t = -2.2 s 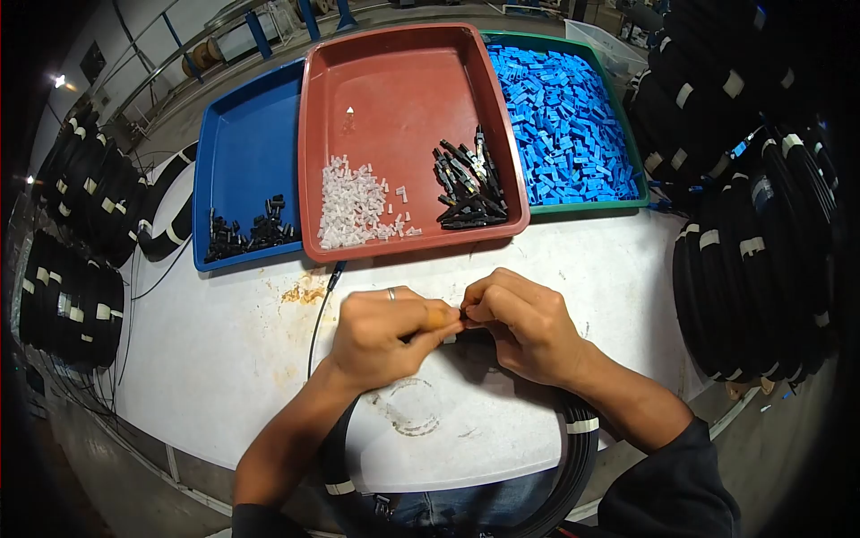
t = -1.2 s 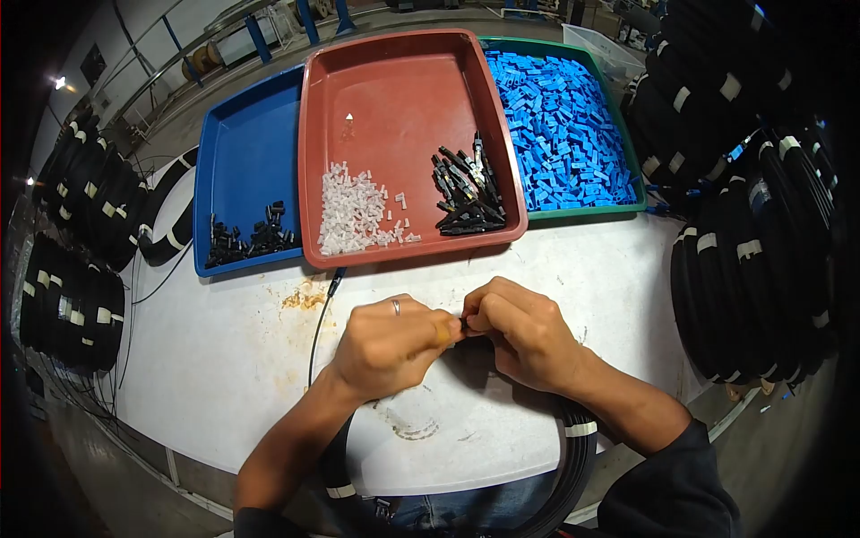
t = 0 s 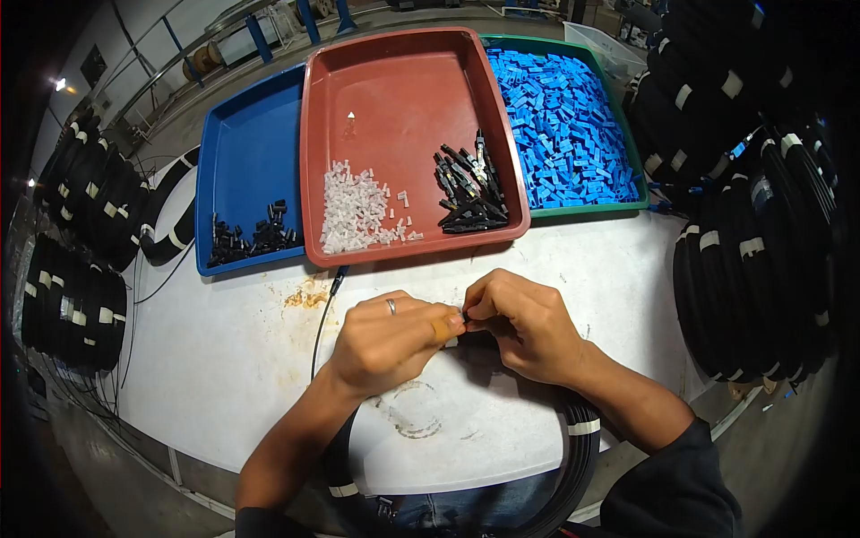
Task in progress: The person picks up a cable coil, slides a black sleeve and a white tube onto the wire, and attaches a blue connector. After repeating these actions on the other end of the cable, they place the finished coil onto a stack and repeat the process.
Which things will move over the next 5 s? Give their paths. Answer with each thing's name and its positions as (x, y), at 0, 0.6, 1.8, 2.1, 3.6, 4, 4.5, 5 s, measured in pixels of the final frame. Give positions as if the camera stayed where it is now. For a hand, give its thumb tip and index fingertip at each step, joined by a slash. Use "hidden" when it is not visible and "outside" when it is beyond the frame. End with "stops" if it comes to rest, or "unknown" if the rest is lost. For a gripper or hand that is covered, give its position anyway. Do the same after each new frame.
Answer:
left hand: (457, 331)/(454, 324) (458, 331)/(458, 331) (461, 330)/(456, 325) (455, 336)/(453, 335) (453, 336)/(444, 338) (457, 323)/(438, 275) (465, 331)/(443, 278) (291, 364)/(251, 324)
right hand: (487, 327)/(481, 313) (490, 330)/(487, 320) (493, 326)/(484, 315) (491, 327)/(488, 319) (489, 323)/(489, 316) (477, 311)/(488, 263) (478, 313)/(483, 265) (449, 345)/(466, 295)

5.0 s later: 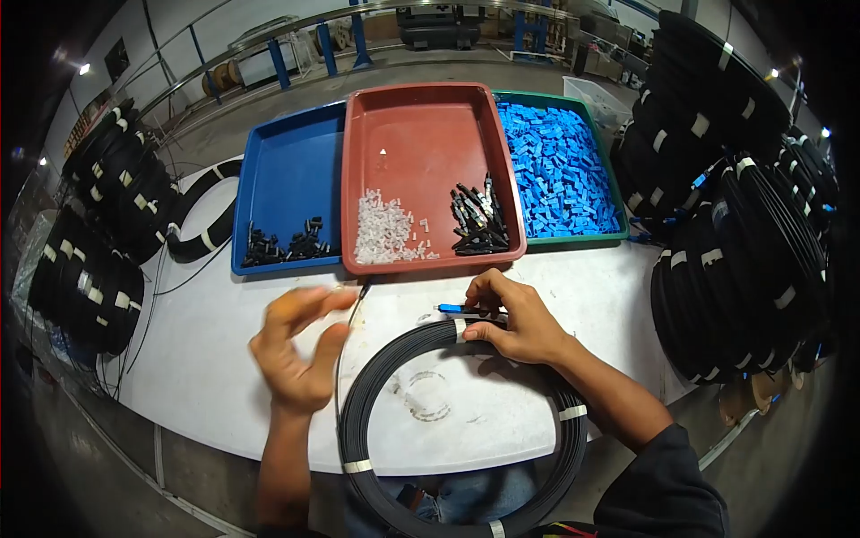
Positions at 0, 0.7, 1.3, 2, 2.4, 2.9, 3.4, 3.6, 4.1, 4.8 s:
black cable coil with blue connectors: (462, 430) (454, 436) (424, 410) (483, 429) (480, 419) (488, 417) (492, 416) (487, 412) (485, 414) (499, 407)
blue cable connector: (451, 308) (444, 316) (553, 303) (649, 288) (598, 287) (519, 284) (509, 321) (509, 321) (508, 321) (535, 286)
left hand: (347, 327)/(320, 293) (412, 526)/(342, 480) outside/(434, 522) outside (534, 529)/(573, 515) (557, 475)/(583, 441) (425, 389)/(385, 309) (389, 429)/(342, 359) (411, 403)/(386, 336) (397, 413)/(401, 355)
right hand: (461, 336)/(475, 297) (453, 359)/(466, 296) (388, 311)/(406, 231) (577, 327)/(565, 298) (636, 336)/(634, 319) (578, 339)/(577, 327) (561, 318)/(562, 293) (584, 364)/(589, 327) (586, 360)/(581, 342) (575, 410)/(600, 351)

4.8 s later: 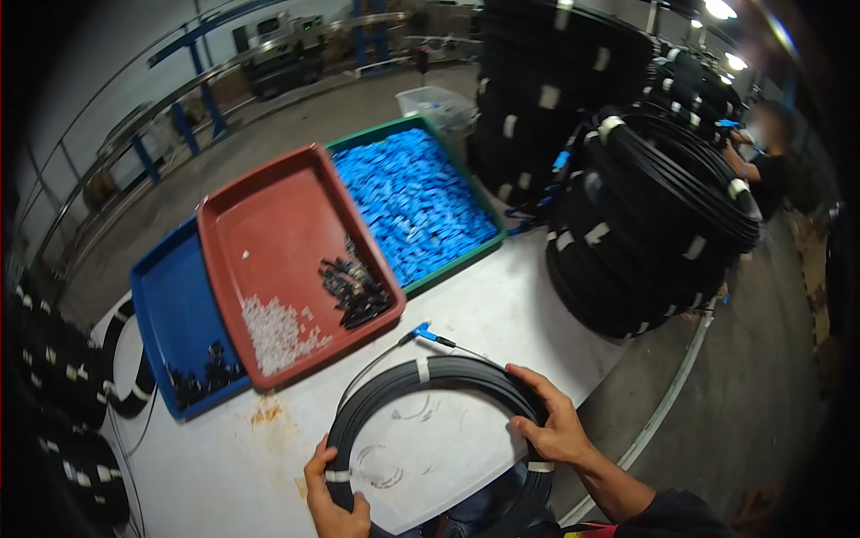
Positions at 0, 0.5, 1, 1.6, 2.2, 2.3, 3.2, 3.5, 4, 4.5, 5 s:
black cable coil with blue connectors: (441, 455) (705, 300) (691, 189) (686, 176) (678, 177) (678, 177) (684, 177) (688, 172) (718, 166) (708, 174) (692, 175)
blue cable connector: (426, 335) (739, 74) hidden hidden hidden hidden hidden hidden hidden hidden hidden
left hand: (360, 493)/(334, 450) (472, 405)/(474, 258) (606, 119)/(616, 71) (628, 113)/(633, 80) (623, 113)/(630, 85) (624, 113)/(632, 86) (626, 113)/(636, 99) (629, 110)/(641, 93) (670, 101)/(683, 87) (654, 112)/(669, 104) (629, 100)/(633, 88)
right hand: (513, 426)/(513, 367) (783, 318)/(813, 235) (757, 181)/(752, 136) (741, 177)/(738, 144) (736, 111)/(733, 116) (739, 106)/(733, 106) (739, 182)/(746, 145) (746, 179)/(755, 139) (776, 182)/(776, 159) (770, 186)/(768, 165) (756, 182)/(754, 157)

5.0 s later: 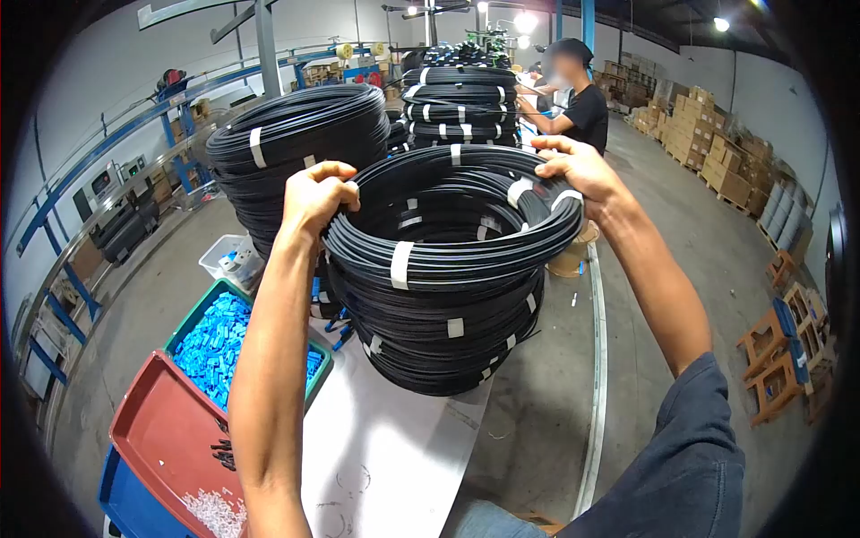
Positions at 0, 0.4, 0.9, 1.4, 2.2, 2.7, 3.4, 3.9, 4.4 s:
left hand: (351, 195)/(355, 175) (341, 201)/(339, 179) (345, 214)/(333, 180) (309, 216)/(319, 195) (330, 220)/(339, 206) (245, 192)/(213, 179) (233, 134)/(216, 157) (227, 137)/(219, 154) (344, 223)/(304, 208)
right hand: (534, 172)/(525, 144) (527, 179)/(512, 155) (524, 180)/(509, 158) (553, 155)/(531, 147) (544, 149)/(525, 159) (506, 71)/(490, 75) (365, 96)/(359, 113) (377, 100)/(371, 115) (543, 175)/(566, 162)

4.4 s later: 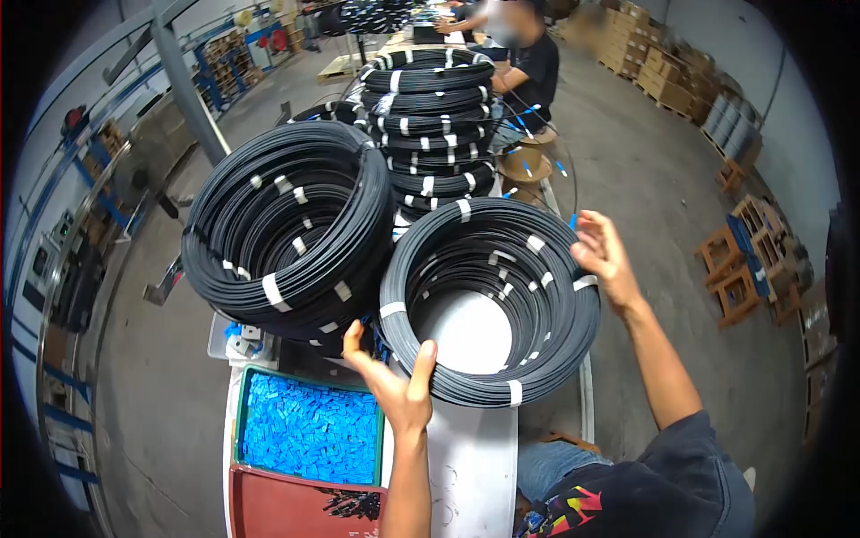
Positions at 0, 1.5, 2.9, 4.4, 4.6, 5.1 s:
black cable coil with blue connectors: (489, 301) (482, 304) hidden (457, 288) stops
left hand: (421, 346)/(354, 324) (385, 367)/(363, 325) outside outside outside outside
right hand: (571, 249)/(581, 215) (604, 226)/(568, 230) outside outside/(495, 534) (514, 520)/(525, 520) (548, 529)/(555, 524)

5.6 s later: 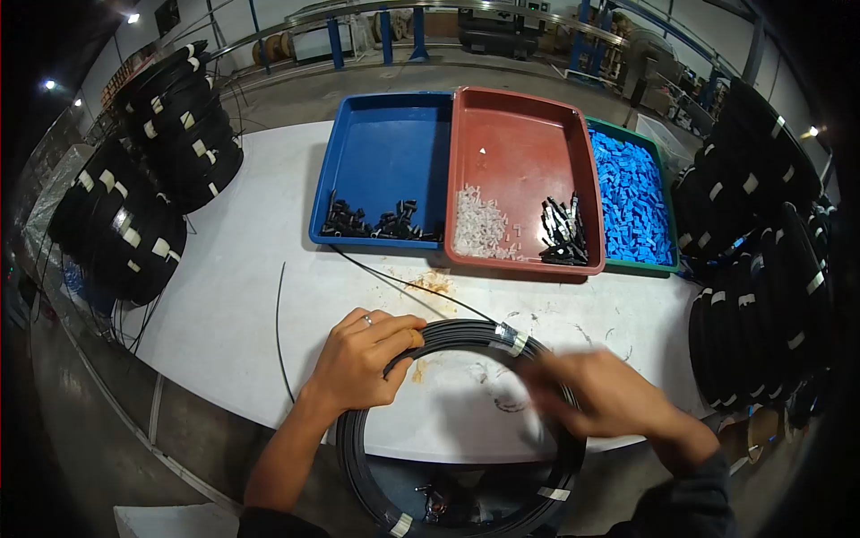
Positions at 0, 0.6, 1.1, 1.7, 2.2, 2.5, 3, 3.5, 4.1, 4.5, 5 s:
black cable coil with bare ends: (461, 433) (460, 434) (461, 434) (460, 430) (459, 424) (466, 438) (482, 422) (502, 419) (490, 419) (489, 411) (485, 388)
left hand: (404, 360)/(414, 345) (297, 414)/(281, 409) (276, 416)/(270, 411) (371, 437)/(305, 389) (365, 425)/(349, 355) (390, 396)/(406, 318) (473, 365)/(484, 304) (529, 333)/(512, 289) (510, 360)/(555, 331) (544, 352)/(569, 343) (364, 239)/(365, 225)
right hand: (533, 409)/(533, 376) (409, 290)/(406, 276) (420, 275)/(419, 260) (400, 179)/(400, 182) (357, 165)/(352, 169) (380, 216)/(385, 214) (478, 225)/(478, 223) (513, 210)/(509, 205) (477, 220)/(476, 223) (453, 232)/(457, 238) (458, 277)/(457, 271)

